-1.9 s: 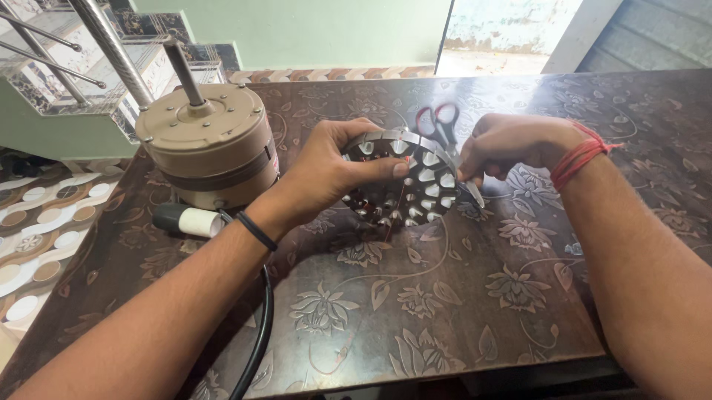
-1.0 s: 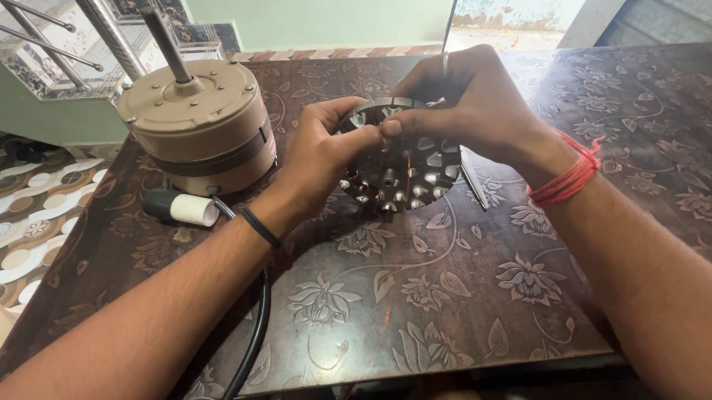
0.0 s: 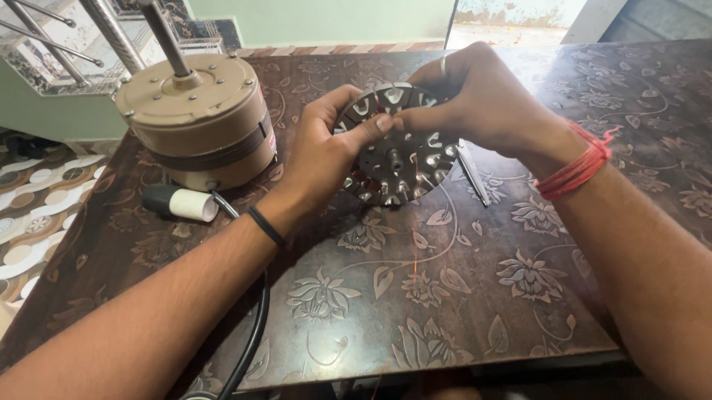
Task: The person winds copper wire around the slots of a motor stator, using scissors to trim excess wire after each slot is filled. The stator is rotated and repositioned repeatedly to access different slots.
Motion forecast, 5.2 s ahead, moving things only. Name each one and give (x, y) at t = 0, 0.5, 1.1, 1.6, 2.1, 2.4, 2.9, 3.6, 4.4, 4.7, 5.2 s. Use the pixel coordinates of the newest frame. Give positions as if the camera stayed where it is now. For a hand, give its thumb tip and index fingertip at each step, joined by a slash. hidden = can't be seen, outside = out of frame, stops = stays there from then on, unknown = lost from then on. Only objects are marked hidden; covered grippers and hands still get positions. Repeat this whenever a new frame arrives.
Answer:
thin copper wire: (416, 189) (414, 190) (400, 191) (400, 186) (405, 183) (409, 166) (411, 179) (399, 186) (413, 109) (416, 100) (403, 136)
left hand: (387, 119)/(383, 123) (387, 122)/(381, 125) (380, 123)/(383, 124) (378, 118)/(383, 119) (383, 110)/(387, 117) (384, 113)/(389, 124) (384, 115)/(388, 113) (394, 113)/(381, 80) (384, 129)/(405, 134) (391, 121)/(402, 109) (418, 126)/(395, 89)
right hand: (404, 122)/(404, 109) (400, 127)/(398, 115) (393, 127)/(402, 128) (395, 122)/(390, 122) (395, 121)/(394, 124) (399, 124)/(403, 123) (398, 122)/(406, 87) (416, 157)/(407, 140) (409, 78)/(414, 73) (409, 59)/(417, 60) (394, 76)/(403, 71)

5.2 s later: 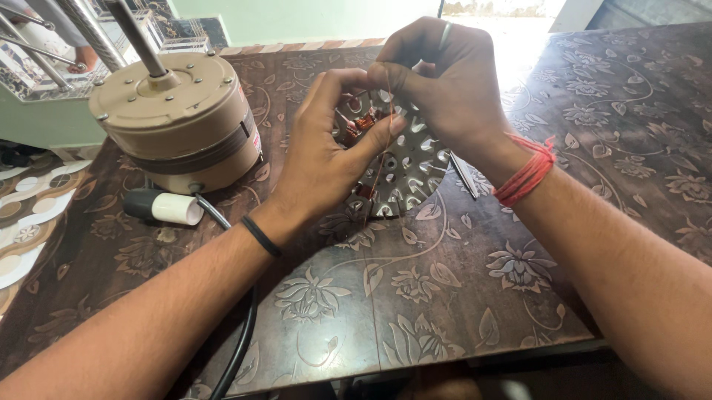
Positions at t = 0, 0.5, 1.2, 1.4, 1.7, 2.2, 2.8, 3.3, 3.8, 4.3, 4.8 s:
thin copper wire: (387, 133) (389, 137) (405, 144) (416, 123) (417, 137) (411, 137) (399, 162) (391, 154) (396, 155) (374, 156) (296, 253)
left hand: (401, 123)/(377, 85) (368, 99)/(370, 93) (377, 114)/(392, 74) (375, 114)/(387, 75) (369, 106)/(379, 79) (373, 105)/(379, 105) (372, 113)/(382, 120) (368, 116)/(377, 134) (378, 120)/(382, 96) (369, 115)/(374, 97) (377, 127)/(382, 89)
right hand: (376, 71)/(385, 66) (385, 70)/(399, 63) (388, 57)/(394, 52) (390, 55)/(398, 52) (390, 69)/(394, 63) (415, 88)/(404, 85) (405, 107)/(396, 98) (398, 122)/(396, 126) (403, 130)/(394, 86) (381, 128)/(385, 112) (295, 231)/(305, 230)

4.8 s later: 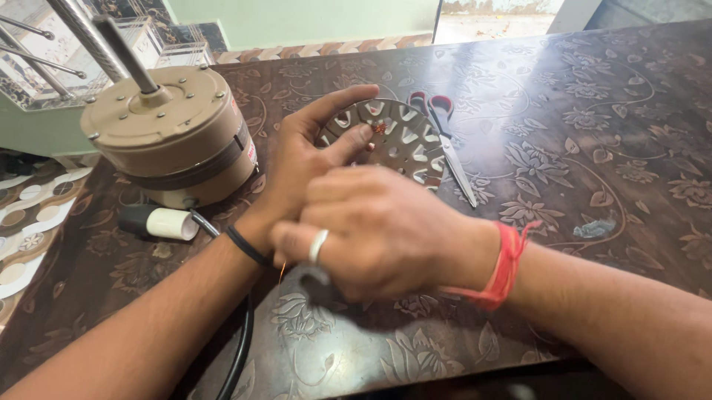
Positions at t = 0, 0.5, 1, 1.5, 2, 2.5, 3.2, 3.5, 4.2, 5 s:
round slotted metal motor stator: (380, 152) (371, 163) (369, 166) (372, 165) stops
thin copper wire: (283, 269) (330, 253) (360, 242) (366, 246) (368, 246) (368, 252) (369, 252) (372, 253) (368, 252) (356, 248)
left hand: (366, 136)/(370, 97) (360, 133)/(367, 96) (356, 127)/(364, 98) (362, 130)/(364, 101) (355, 129)/(362, 102) (352, 125)/(357, 118) (357, 129)/(364, 128) (354, 133)/(364, 133) (360, 127)/(365, 130) (344, 124)/(354, 116)
right hand: (282, 246)/(292, 244) outside/(230, 359) (399, 85)/(384, 104) (381, 120)/(373, 124) (378, 121)/(372, 128) (373, 123)/(367, 135) (382, 115)/(375, 129) (386, 116)/(380, 124) (381, 119)/(379, 131) (379, 141)/(386, 131)

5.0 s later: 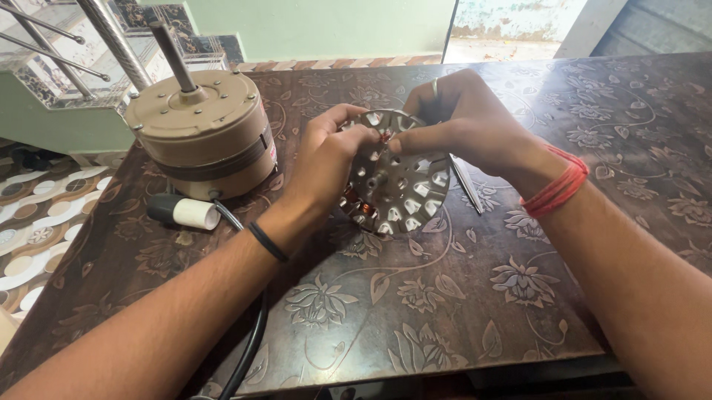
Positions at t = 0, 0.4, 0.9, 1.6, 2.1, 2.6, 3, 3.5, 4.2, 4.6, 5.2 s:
round slotted metal motor stator: (393, 172) (389, 176) (370, 189) (340, 194) (345, 197) (348, 197) (346, 192) (351, 193) (368, 202) stops
scissors with red and black handles: (459, 171) (459, 171) (444, 146) (479, 41) (448, 48) (435, 62) (456, 89) (454, 65) (404, 74) (410, 78) (411, 76)
thin copper wire: (372, 244) (360, 257) (343, 257) (344, 157) (354, 162) (328, 261) (324, 237) (330, 242) (340, 257) (339, 242) (342, 247)
left hand: (368, 129)/(377, 123) (362, 136)/(369, 136) (335, 152)/(363, 133) (329, 136)/(366, 128) (336, 146)/(361, 151) (338, 149)/(368, 146) (332, 142)/(358, 142) (331, 146)/(361, 139) (350, 153)/(389, 138) (351, 149)/(385, 134) (354, 148)/(387, 131)
right hand: (399, 147)/(406, 138) (447, 38)/(441, 105) (457, 156)/(461, 164) (441, 50)/(432, 42) (424, 67)/(421, 31) (401, 84)/(411, 77) (394, 120)/(418, 115) (410, 87)/(415, 78) (392, 110)/(391, 129) (402, 110)/(398, 123) (409, 101)/(401, 121)

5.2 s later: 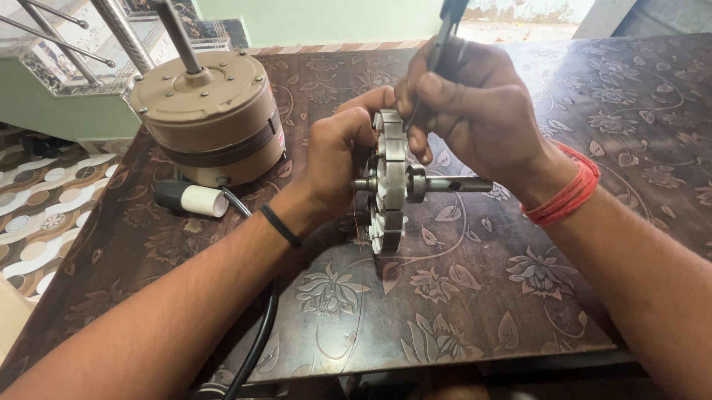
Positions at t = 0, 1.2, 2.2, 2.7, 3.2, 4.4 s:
round slotted metal motor stator: (389, 183) (415, 168) (400, 158) stops
scissors with red and black handles: (439, 47) (476, 152) (476, 165) stops
thin copper wire: (357, 233) (400, 206) (407, 175) (407, 166) (403, 152) (474, 77)
left hand: (371, 129)/(406, 111) (402, 126)/(397, 113) (391, 117)/(384, 106) (392, 119)/(386, 91) (392, 121)/(389, 84) (386, 120)/(395, 98)
right hand: (434, 76)/(423, 99) (477, 150)/(502, 160) (420, 111)/(410, 118) (410, 120)/(405, 126) (427, 132)/(415, 122) (443, 47)/(457, 50)

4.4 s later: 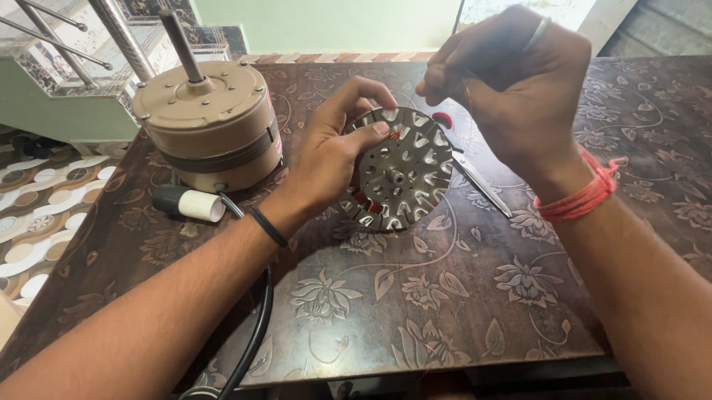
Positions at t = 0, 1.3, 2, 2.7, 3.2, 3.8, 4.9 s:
thin copper wire: (462, 94) (434, 127) (429, 141) (415, 159) (425, 159) (382, 212) (414, 171)
left hand: (379, 132)/(389, 111) (376, 117)/(385, 97) (372, 115)/(381, 117) (382, 126)/(390, 138) (380, 126)/(381, 145) (379, 126)/(383, 139) (392, 129)/(381, 102)
right hand: (433, 66)/(446, 69) (418, 94)/(423, 97) (416, 111)/(417, 110) (409, 136)/(408, 136) (421, 144)/(420, 140) (408, 173)/(398, 194) (409, 125)/(405, 128)

